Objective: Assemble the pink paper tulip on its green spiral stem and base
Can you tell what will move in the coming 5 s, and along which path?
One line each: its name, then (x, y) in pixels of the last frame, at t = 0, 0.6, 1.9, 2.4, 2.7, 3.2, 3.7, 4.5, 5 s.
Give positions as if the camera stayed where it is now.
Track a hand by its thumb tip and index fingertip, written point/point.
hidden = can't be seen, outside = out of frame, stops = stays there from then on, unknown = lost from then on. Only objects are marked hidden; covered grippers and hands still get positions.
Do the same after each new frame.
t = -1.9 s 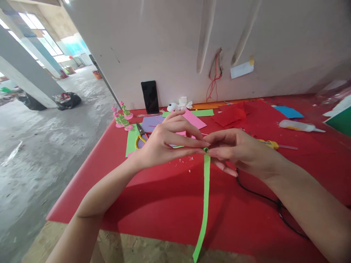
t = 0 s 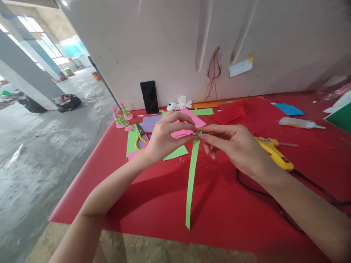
green paper strip: (192, 172) (191, 162) (195, 166) (191, 158) (192, 160) (202, 171) (199, 161) (201, 174) (199, 162)
left hand: (198, 135)/(198, 131) (205, 136)/(200, 135) (212, 142)/(204, 139) (203, 140)/(210, 136) (207, 141)/(206, 133) (213, 144)/(208, 138) (206, 141)/(208, 135) (215, 146)/(209, 137) (207, 140)/(209, 137)
right hand: (197, 134)/(189, 132) (204, 134)/(196, 128) (206, 140)/(201, 143) (206, 137)/(206, 137) (206, 136)/(205, 139) (210, 134)/(205, 139) (210, 135)/(208, 138) (213, 138)/(210, 140) (213, 134)/(213, 133)

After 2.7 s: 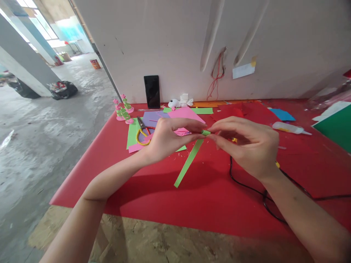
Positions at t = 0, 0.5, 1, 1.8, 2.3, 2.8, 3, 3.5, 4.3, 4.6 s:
green paper strip: (193, 153) (201, 164) (199, 155) (200, 166) (199, 156) (192, 156) (198, 149) (206, 135) (200, 150) (210, 135)
left hand: (208, 137)/(208, 130) (214, 140)/(209, 135) (207, 137)/(209, 132) (215, 142)/(209, 134) (208, 137)/(210, 134) (203, 137)/(208, 138) (207, 139)/(210, 136) (206, 137)/(209, 128) (207, 137)/(210, 136) (205, 137)/(214, 135)
right hand: (208, 133)/(207, 135) (211, 131)/(207, 135) (211, 132)/(210, 134) (214, 135)/(211, 136) (214, 131)/(215, 131) (212, 134)/(213, 134) (213, 133)/(212, 133) (214, 132)/(211, 136) (215, 136)/(211, 137) (216, 133)/(213, 132)

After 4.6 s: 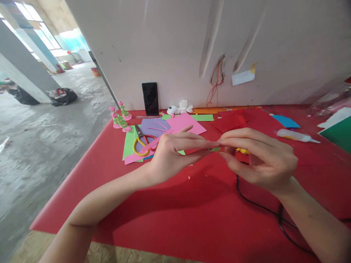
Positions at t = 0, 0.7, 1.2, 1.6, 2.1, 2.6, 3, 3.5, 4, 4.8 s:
green paper strip: (215, 150) (215, 151) (211, 150) (211, 153) (215, 152) (211, 149) (204, 160) (211, 150) (209, 166) (206, 165)
left hand: (210, 152)/(220, 151) (219, 158)/(216, 153) (210, 154)/(210, 152) (208, 153)/(210, 154) (209, 153)/(215, 149) (209, 152)/(223, 140) (206, 147)/(212, 144) (205, 149)/(211, 144) (210, 147)/(219, 151) (214, 155)/(217, 149)

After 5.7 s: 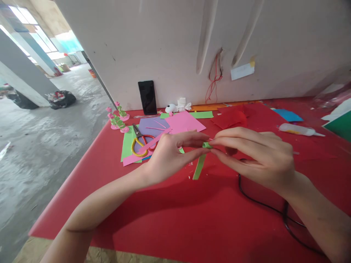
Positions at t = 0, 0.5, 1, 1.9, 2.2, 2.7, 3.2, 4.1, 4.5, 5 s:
green paper strip: (202, 160) (201, 156) (203, 160) (207, 160) (207, 149) (217, 152) (212, 155) (219, 153) (215, 153) (213, 154)
left hand: (211, 151)/(212, 141) (208, 148)/(213, 135) (212, 150)/(216, 145) (210, 152)/(216, 144) (206, 152)/(214, 141) (215, 152)/(217, 140) (217, 158)/(216, 142) (214, 151)/(224, 150) (219, 157)/(223, 156) (220, 164)/(227, 152)
right hand: (216, 143)/(216, 145) (215, 142)/(215, 144) (216, 142)/(213, 146) (218, 143)/(216, 148) (215, 145)/(211, 147) (220, 147)/(219, 150) (213, 150)/(216, 156) (213, 147)/(221, 149) (213, 147)/(219, 152) (214, 146)/(220, 153)

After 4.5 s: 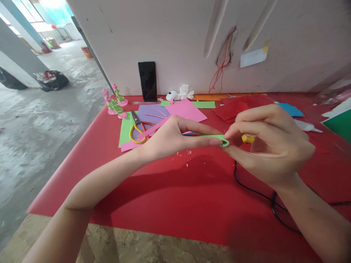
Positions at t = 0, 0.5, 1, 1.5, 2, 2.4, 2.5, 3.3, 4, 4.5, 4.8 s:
green paper strip: (220, 139) (218, 140) (221, 139) (223, 139) (216, 141) (210, 141) (210, 139) (220, 137) (211, 136) (206, 133) (215, 135)
left hand: (225, 142)/(229, 141) (225, 149)/(232, 138) (222, 143)/(225, 139) (219, 140)/(230, 141) (219, 141)/(224, 119) (216, 147)/(223, 118) (219, 149)/(225, 118) (226, 146)/(228, 145) (225, 149)/(227, 147) (222, 145)/(228, 139) (228, 143)/(228, 142)
right hand: (218, 133)/(225, 138) (219, 133)/(227, 139) (225, 128)/(229, 137) (221, 128)/(230, 134) (216, 137)/(214, 141) (215, 138)/(216, 140) (216, 136)/(217, 140) (219, 137)/(230, 143) (217, 140)/(220, 143) (219, 135)/(215, 138) (217, 135)/(223, 136)

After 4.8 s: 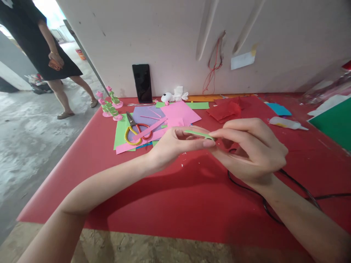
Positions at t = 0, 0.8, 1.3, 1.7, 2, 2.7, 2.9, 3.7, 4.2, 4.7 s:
green paper strip: (204, 135) (199, 137) (208, 142) (212, 141) (207, 137) (204, 140) (204, 137) (211, 140) (216, 141) (216, 145)
left hand: (216, 143)/(217, 142) (217, 151)/(215, 145) (215, 152)/(216, 145) (222, 152)/(219, 149) (218, 145)/(216, 146) (209, 146)/(207, 146) (212, 141)/(211, 141) (214, 155)/(205, 152) (217, 157)/(212, 148) (219, 158)/(214, 150)
right hand: (207, 135)/(211, 136) (206, 139)/(205, 138) (210, 136)/(209, 141) (203, 140)/(218, 145) (206, 138)/(213, 140) (205, 140)/(200, 140) (207, 135)/(204, 135) (204, 144)/(200, 148) (206, 135)/(215, 140) (205, 139)/(219, 145)

